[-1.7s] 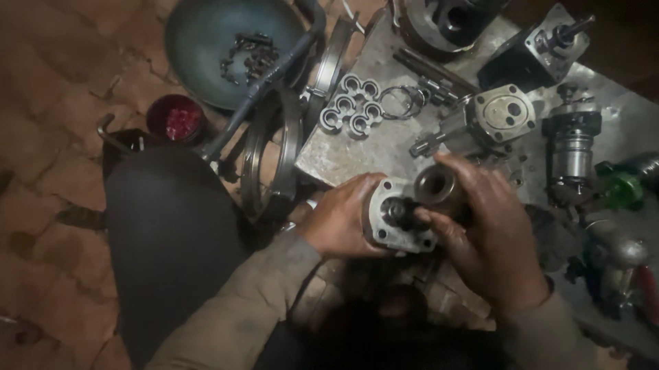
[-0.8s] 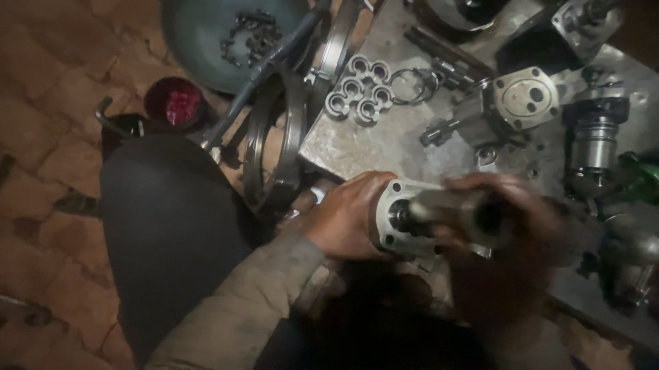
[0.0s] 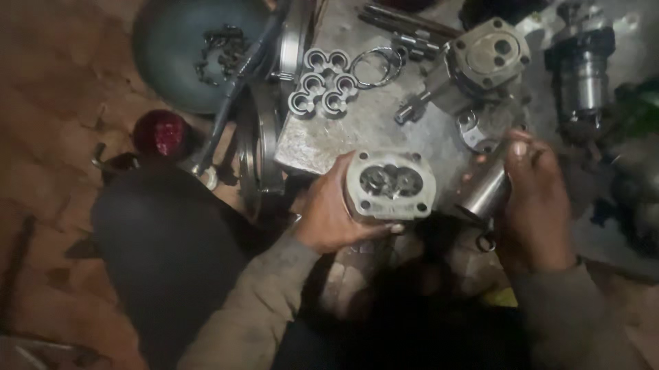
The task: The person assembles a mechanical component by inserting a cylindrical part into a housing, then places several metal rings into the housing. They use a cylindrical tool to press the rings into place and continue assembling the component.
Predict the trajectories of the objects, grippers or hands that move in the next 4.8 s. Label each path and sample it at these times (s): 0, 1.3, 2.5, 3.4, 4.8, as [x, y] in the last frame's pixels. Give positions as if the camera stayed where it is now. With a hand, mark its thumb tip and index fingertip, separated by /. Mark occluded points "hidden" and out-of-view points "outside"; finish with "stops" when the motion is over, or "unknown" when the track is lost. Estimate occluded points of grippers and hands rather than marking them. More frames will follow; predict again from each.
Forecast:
metal gear pump housing: [387, 189] [364, 157] [354, 147] [400, 174] [396, 191]
hollow steel cylinder: [490, 183] [404, 245] [400, 224] [413, 253] [463, 169]
left hand: [397, 229]/[369, 151] [338, 152]/[346, 136] [335, 140]/[343, 127] [424, 203]/[382, 145] [409, 225]/[394, 155]
right hand: [513, 144]/[506, 131] [411, 207]/[401, 202] [388, 204]/[392, 179] [438, 203]/[404, 218] [423, 140]/[444, 135]

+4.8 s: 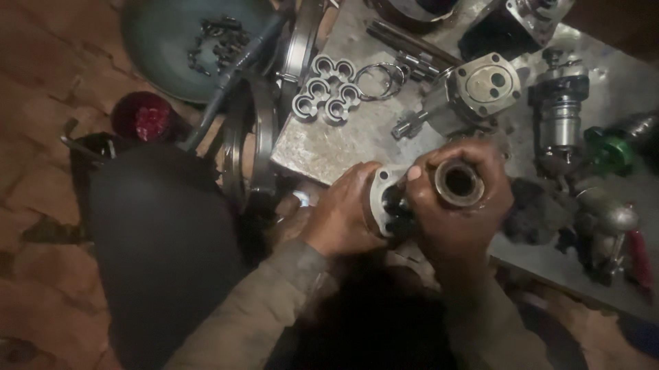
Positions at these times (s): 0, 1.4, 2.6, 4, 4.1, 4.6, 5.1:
metal gear pump housing: [387, 202] [379, 203] [362, 212] [379, 189] [382, 188] [388, 187] [383, 202]
hollow steel cylinder: [453, 187] [512, 172] stops
left hand: [397, 236]/[388, 168] [333, 208]/[353, 203] [338, 212]/[354, 201] [354, 204]/[359, 194] [357, 203]/[359, 193] [360, 200]/[354, 176] [359, 213]/[348, 190]
right hand: [426, 158]/[447, 155] [371, 235]/[382, 151] [346, 226]/[358, 154] [455, 137]/[451, 115] [495, 114]/[501, 89] [434, 129]/[442, 104] [460, 115]/[468, 90]

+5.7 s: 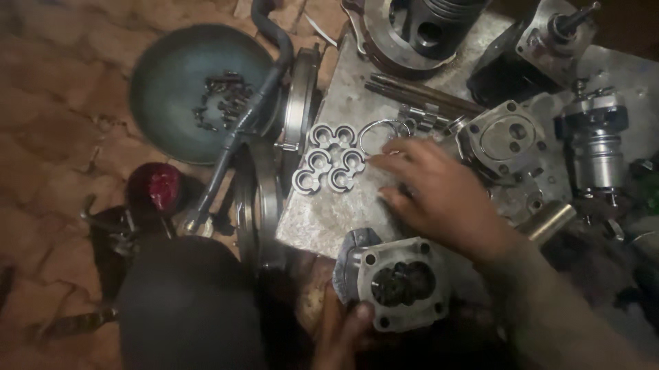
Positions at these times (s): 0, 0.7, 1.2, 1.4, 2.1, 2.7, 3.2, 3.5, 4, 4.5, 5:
figure-eight metal bushing: [346, 171] [368, 182] [429, 238] [409, 274] [405, 279] [404, 282] [408, 285] [406, 273] [395, 274] [389, 257] [389, 257]
four-hole metal cover plate: [507, 137] [507, 137] [507, 137] [507, 137] [507, 137] [507, 137] [507, 137] [507, 137] [507, 137] [487, 129] [484, 122]
left hand: [364, 306]/[351, 265] [360, 305]/[353, 263] [359, 303]/[358, 271] [359, 305]/[358, 271] [358, 307]/[356, 272] [358, 307]/[359, 272] [360, 310]/[357, 274] [359, 309]/[361, 273] [358, 302]/[368, 269] stops
right hand: [385, 198]/[375, 165] [380, 212]/[358, 173] [427, 276]/[442, 243] [415, 311]/[430, 288] [408, 321]/[426, 307] [410, 319]/[423, 297] [395, 335]/[381, 286] [410, 320]/[399, 265] [415, 325]/[405, 273] [473, 182]/[540, 118] [469, 158]/[528, 118]

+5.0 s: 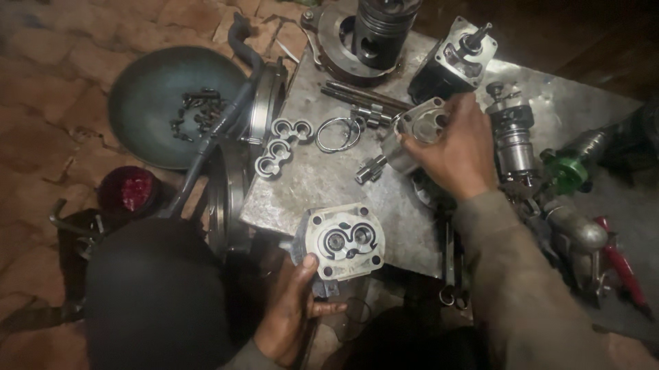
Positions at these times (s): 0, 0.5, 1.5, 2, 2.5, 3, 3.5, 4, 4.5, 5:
four-hole metal cover plate: [426, 121] [562, 133] [519, 186] [488, 201] [490, 187] [450, 209] [395, 231] hidden hidden hidden
left hand: [311, 256]/[324, 240] [318, 259]/[322, 238] [315, 254]/[317, 240] [311, 257]/[323, 236] [312, 254]/[323, 236] [309, 257]/[320, 235] [307, 256]/[317, 240] [312, 260]/[314, 237] [312, 258]/[312, 229] [316, 255]/[321, 239]
right hand: [406, 142]/[449, 108] [656, 136]/[551, 88] [535, 205]/[519, 136] [434, 228]/[517, 162] [447, 219]/[527, 153] [413, 243]/[450, 178] [389, 266]/[376, 205] [346, 272]/[336, 223] [350, 257]/[329, 219] [356, 268]/[337, 219]

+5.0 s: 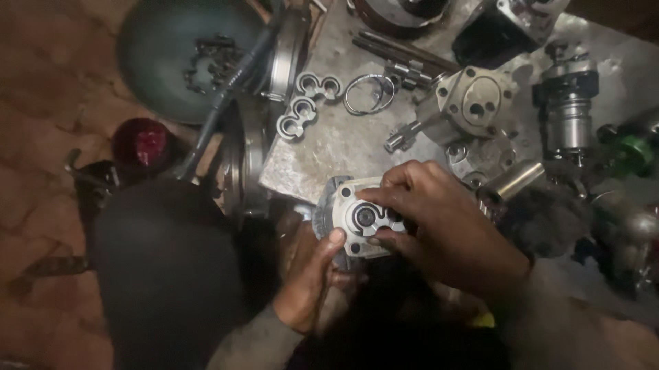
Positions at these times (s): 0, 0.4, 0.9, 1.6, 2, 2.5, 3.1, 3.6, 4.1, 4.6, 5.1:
metal gear pump housing: [362, 217] [366, 216] [362, 219] [362, 223] [361, 221] [364, 225] [356, 230] [359, 227] [363, 225] [355, 227] [347, 229]
hollow steel cylinder: [514, 183] [501, 189] [504, 184] [506, 182] [506, 183] [570, 183] [421, 215] [435, 209] [425, 206] [391, 206] [370, 203]
figure-eight metal bushing: [377, 218] [372, 213] [371, 213] [370, 215] [368, 215] [373, 223] [371, 228] [377, 226] [378, 223] [375, 226] [366, 226]
left hand: [335, 233]/[340, 215] [332, 232]/[344, 208] [330, 232]/[341, 211] [326, 237]/[341, 216] [324, 238]/[339, 216] [328, 242]/[337, 217] [330, 246]/[334, 210] [333, 246]/[338, 218] stops
right hand: [378, 250]/[361, 196] [515, 202]/[517, 165] [508, 199]/[515, 163] [509, 200]/[513, 164] [511, 204]/[513, 164] [532, 203]/[549, 169] [395, 233]/[416, 194] [406, 223]/[434, 185] [397, 224]/[428, 159] [382, 240]/[393, 173] [359, 227]/[368, 159]

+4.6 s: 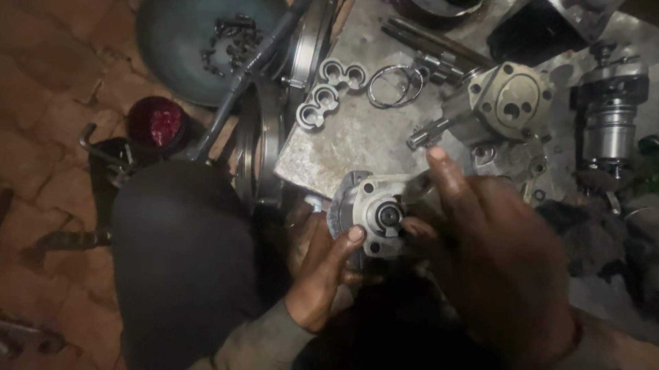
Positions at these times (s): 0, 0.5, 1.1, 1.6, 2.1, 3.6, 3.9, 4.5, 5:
metal gear pump housing: [377, 215] [369, 215] [383, 214] [383, 217] [383, 211] [389, 219] [393, 217] [394, 222] [395, 224]
hollow steel cylinder: [424, 195] [403, 191] [491, 202] [451, 226] [415, 201] [508, 264] [436, 246] [446, 233] [499, 207]
figure-eight metal bushing: [397, 215] [389, 214] [400, 212] [401, 217] [407, 214] [408, 221] [415, 218] [421, 225] [417, 225]
left hand: [355, 228]/[354, 206] [356, 229]/[359, 203] [353, 228]/[353, 195] [358, 231]/[365, 207] [363, 241]/[355, 212] [361, 247]/[359, 216] [368, 246]/[356, 220] [381, 251]/[333, 202] [376, 253]/[358, 220]
right hand: [409, 230]/[430, 160] [387, 215]/[405, 143] [471, 200]/[490, 146] [424, 226]/[469, 173] [393, 207]/[422, 146] [473, 271]/[514, 239] [429, 238]/[464, 203] [400, 227]/[415, 191] [488, 222]/[516, 186]

